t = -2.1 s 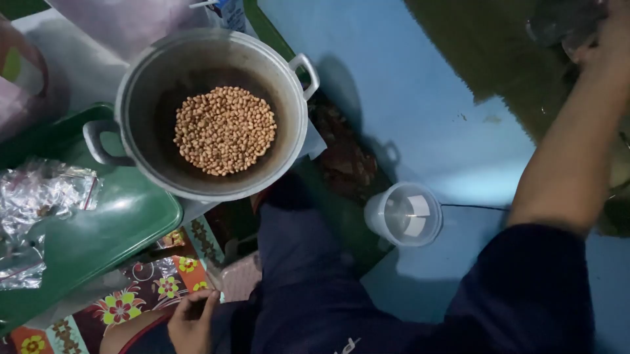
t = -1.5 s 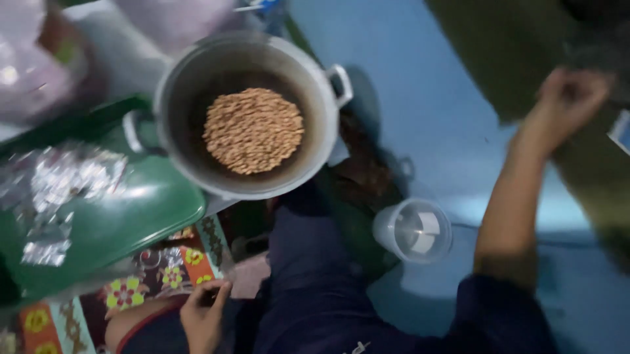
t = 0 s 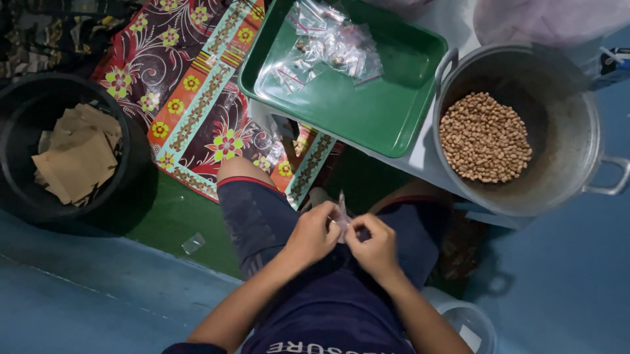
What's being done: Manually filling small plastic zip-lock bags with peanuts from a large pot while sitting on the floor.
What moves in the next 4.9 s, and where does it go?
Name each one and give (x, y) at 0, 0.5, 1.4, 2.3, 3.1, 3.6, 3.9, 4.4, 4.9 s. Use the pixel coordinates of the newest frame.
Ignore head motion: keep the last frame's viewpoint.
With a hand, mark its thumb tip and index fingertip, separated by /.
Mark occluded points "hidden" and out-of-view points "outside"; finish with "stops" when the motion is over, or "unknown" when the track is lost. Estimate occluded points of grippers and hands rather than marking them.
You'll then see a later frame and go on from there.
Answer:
small clear zip-lock bag: (341, 214) (345, 222) (554, 121) (551, 102) (555, 71) hidden hidden hidden hidden
small clear zip-lock bag: (290, 76) (290, 76) (290, 76) (290, 76) (290, 76) (290, 76) (290, 76) (289, 68) (344, 214)
left hand: (333, 223)/(339, 216) (336, 224)/(340, 215) (331, 221)/(332, 214) (330, 218)/(331, 213) (330, 217)/(331, 211) (331, 211)/(333, 205) (328, 119)/(327, 112) (292, 65)/(286, 68) (334, 211)/(338, 208)
right hand: (348, 228)/(350, 231) (368, 222)/(369, 215) (600, 109)/(598, 93) (584, 84)/(579, 70) (615, 59)/(606, 42) outside (408, 245)/(396, 221) (356, 265)/(347, 247) (345, 240)/(362, 185)

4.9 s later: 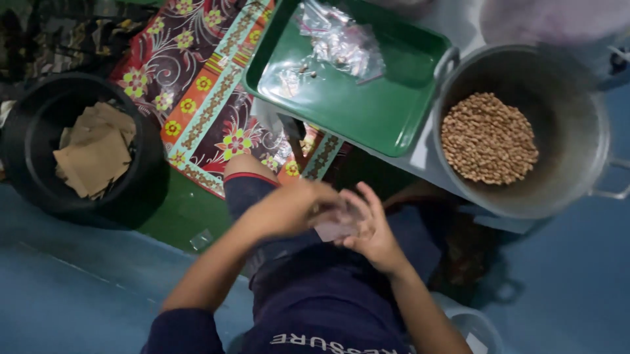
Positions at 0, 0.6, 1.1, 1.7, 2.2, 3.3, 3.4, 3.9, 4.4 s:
small clear zip-lock bag: (340, 216) (341, 212) (336, 214) (339, 214) (338, 222) (559, 128) (546, 128) (550, 110) hidden
left hand: (329, 213)/(333, 210) (328, 216)/(331, 209) (341, 230)/(337, 223) (341, 228)/(338, 222) (337, 222)/(332, 227) (342, 219)/(344, 208) (342, 220)/(344, 210) (334, 219)/(335, 212) (332, 213)/(334, 207)
right hand: (341, 242)/(361, 188) (351, 218)/(364, 201) (337, 228)/(344, 222) (339, 224)/(341, 217) (345, 225)/(344, 225) (601, 161)/(602, 150) (588, 148)/(590, 135) (597, 103)/(604, 84) unknown

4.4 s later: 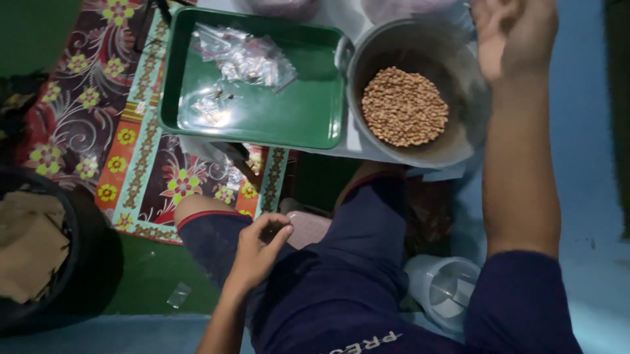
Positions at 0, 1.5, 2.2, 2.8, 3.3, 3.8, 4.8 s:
small clear zip-lock bag: (211, 107) (292, 231) (288, 220) (297, 229) (292, 227) (302, 214) (418, 102)
left hand: (287, 230)/(288, 223) (284, 240)/(281, 230) (294, 236)/(289, 231) (296, 234)/(294, 237) (286, 232)/(283, 228) (281, 231)/(277, 224) (269, 226)/(267, 225)

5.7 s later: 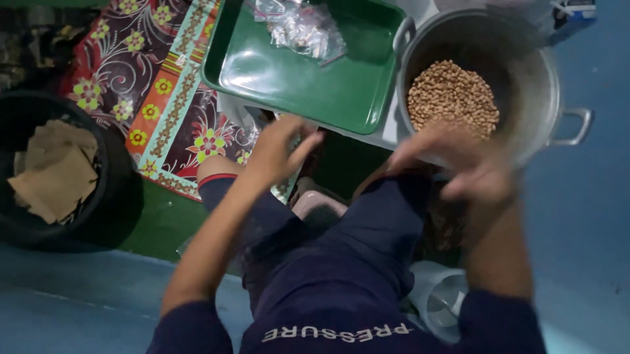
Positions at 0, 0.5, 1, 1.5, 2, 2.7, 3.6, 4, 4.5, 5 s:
small clear zip-lock bag: hidden (285, 20) (319, 83) (326, 202) (335, 198) (321, 199) (332, 201) (334, 204) (341, 207) (496, 105)
left hand: (316, 139)/(308, 137) (294, 30)/(293, 30) (307, 83)/(309, 89) (321, 209)/(313, 205) (319, 203)/(319, 198) (330, 226)/(323, 218) (334, 213)/(330, 212) (327, 209)/(324, 207) (327, 210)/(325, 201) (325, 202)/(326, 200)
right hand: (445, 187)/(433, 118) (335, 249)/(325, 230) (335, 212)/(332, 188) (335, 202)/(337, 193) (344, 200)/(352, 188) (325, 220)/(333, 212) (332, 209)/(332, 204) (338, 212)/(343, 202) (367, 202)/(363, 196) (524, 109)/(533, 95)

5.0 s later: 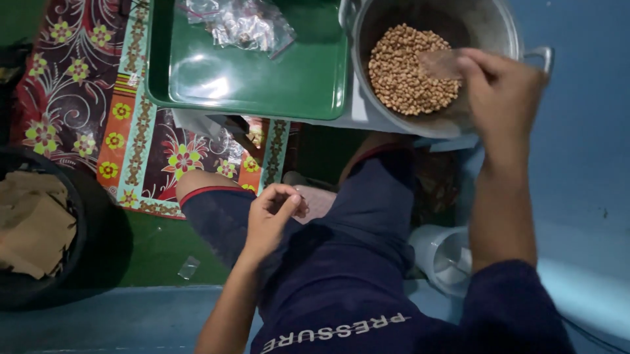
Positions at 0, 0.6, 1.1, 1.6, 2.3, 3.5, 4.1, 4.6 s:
small clear zip-lock bag: hidden hidden hidden hidden (217, 30) (305, 185) (294, 186) (300, 201)
left hand: (295, 199)/(296, 196) (284, 200)/(286, 198) (283, 197)/(283, 196) (285, 198)/(284, 196) (233, 53)/(231, 50) (300, 202)/(292, 182) (297, 202)/(294, 199) (306, 217)/(301, 212)
right hand: (468, 62)/(473, 46) (477, 39)/(469, 25) unknown

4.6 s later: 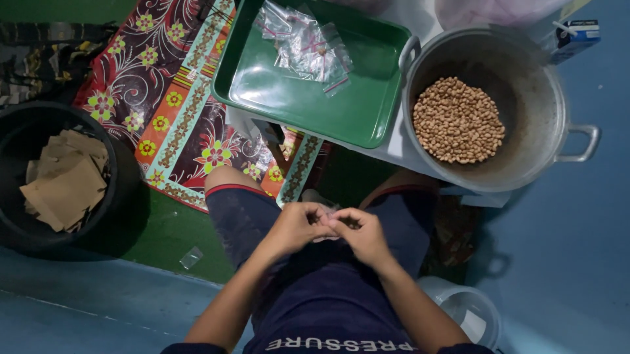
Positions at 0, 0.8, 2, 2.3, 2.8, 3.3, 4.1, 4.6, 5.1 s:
small clear zip-lock bag: (326, 216) (333, 216) (524, 87) (478, 93) (467, 91) (483, 75) (510, 56) hidden hidden
left hand: (329, 232)/(326, 227) (328, 219)/(322, 222) (335, 230)/(333, 225) (330, 230)/(329, 226) (328, 231)/(327, 227) (331, 231)/(330, 226) (328, 230)/(326, 225) (328, 232)/(326, 224) (323, 220)/(321, 215)
right hand: (329, 223)/(331, 221) (338, 219)/(339, 217) (556, 98)/(563, 80) (519, 92)/(523, 82) (484, 82)/(495, 81) (504, 68)/(502, 65) (514, 66)/(524, 48) (582, 15)/(592, 5) unknown

